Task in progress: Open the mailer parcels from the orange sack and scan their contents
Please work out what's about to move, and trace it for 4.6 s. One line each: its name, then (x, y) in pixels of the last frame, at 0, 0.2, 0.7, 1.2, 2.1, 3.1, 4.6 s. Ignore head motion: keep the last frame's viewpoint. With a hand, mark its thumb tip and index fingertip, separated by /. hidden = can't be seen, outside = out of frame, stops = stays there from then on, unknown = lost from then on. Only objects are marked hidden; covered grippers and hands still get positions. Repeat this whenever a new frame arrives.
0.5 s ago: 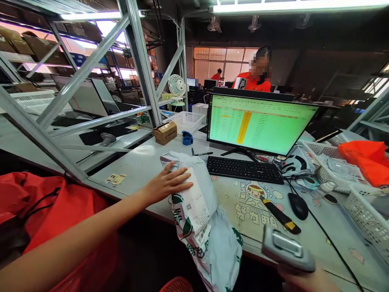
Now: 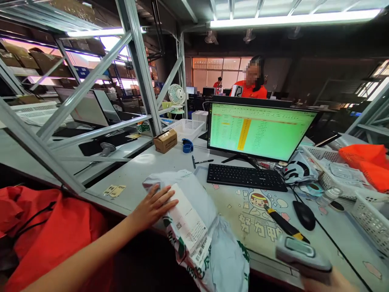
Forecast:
white plastic mailer with green print: (198, 227) (194, 223) (187, 196) (178, 190) (197, 195) (202, 201) (183, 214)
black and yellow utility knife: (284, 225) (284, 225) (284, 225) (284, 225) (230, 228) (291, 208) (297, 239)
left hand: (164, 204)/(177, 201) (155, 216)/(166, 211) (172, 199)/(179, 180) (157, 196)/(162, 187) (187, 203)/(189, 207) (188, 212)/(188, 217) (199, 178)/(194, 187)

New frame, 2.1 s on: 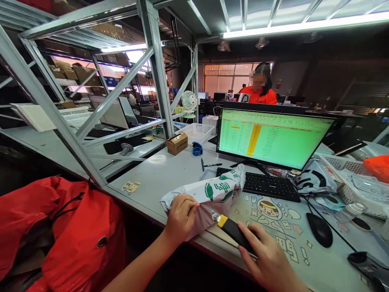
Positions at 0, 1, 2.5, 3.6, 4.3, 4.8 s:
white plastic mailer with green print: (205, 197) (209, 204) (192, 215) (214, 240) (243, 218) (243, 218)
taped brown cardboard box: hidden hidden (216, 214) (217, 211) (237, 227) (218, 219)
black and yellow utility knife: (236, 233) (304, 221) (307, 252) (297, 237) (250, 263) (307, 223)
left hand: (195, 204)/(197, 208) (196, 212)/(196, 217) (207, 181)/(203, 189) (207, 240)/(191, 199) (226, 259)/(209, 219) (199, 237)/(193, 197)
right hand: (245, 245)/(240, 223) (306, 227)/(305, 218) (219, 221)/(216, 202) (300, 244)/(303, 240) (264, 281)/(251, 254) (305, 222)/(300, 212)

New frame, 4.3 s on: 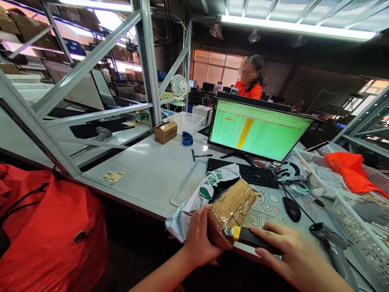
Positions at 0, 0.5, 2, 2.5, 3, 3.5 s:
taped brown cardboard box: (231, 211) (213, 205) (221, 195) (210, 195) (198, 201) (222, 197)
black and yellow utility knife: (250, 238) (288, 204) (262, 235) (287, 231) (273, 233) (268, 245)
left hand: (219, 239)/(206, 205) (194, 223)/(187, 185) (230, 220)/(231, 202) (195, 211)/(204, 194) (199, 193)/(215, 171) (210, 204)/(237, 205)
right hand: (257, 252)/(246, 232) (285, 203)/(281, 196) (264, 247)/(256, 228) (286, 238)/(285, 225) (270, 238)/(268, 223) (263, 253)/(258, 232)

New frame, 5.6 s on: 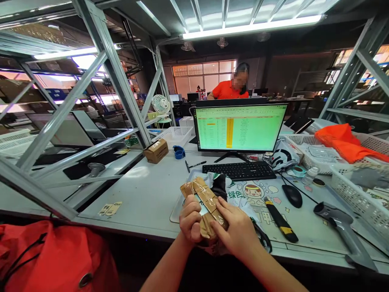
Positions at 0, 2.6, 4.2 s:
taped brown cardboard box: (204, 207) (236, 221) (197, 198)
white and blue beauty product pack: hidden (252, 205) (313, 194)
left hand: (197, 221)/(199, 227) (202, 226)/(205, 195) (185, 215)/(180, 194)
right hand: (217, 222)/(216, 204) (258, 228)/(255, 204) (313, 198)/(308, 195)

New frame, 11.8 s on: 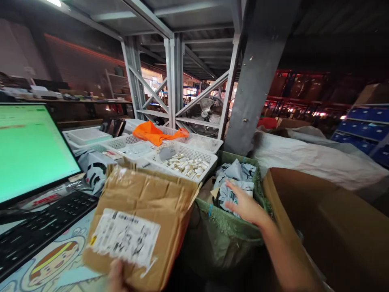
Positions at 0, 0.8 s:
white plastic mailer with green print: (233, 191) (242, 181)
taped brown cardboard box: (141, 225) (224, 192)
left hand: (122, 251)/(117, 241) (224, 202)/(208, 191)
right hand: (221, 207)/(223, 186) (234, 198)/(231, 193)

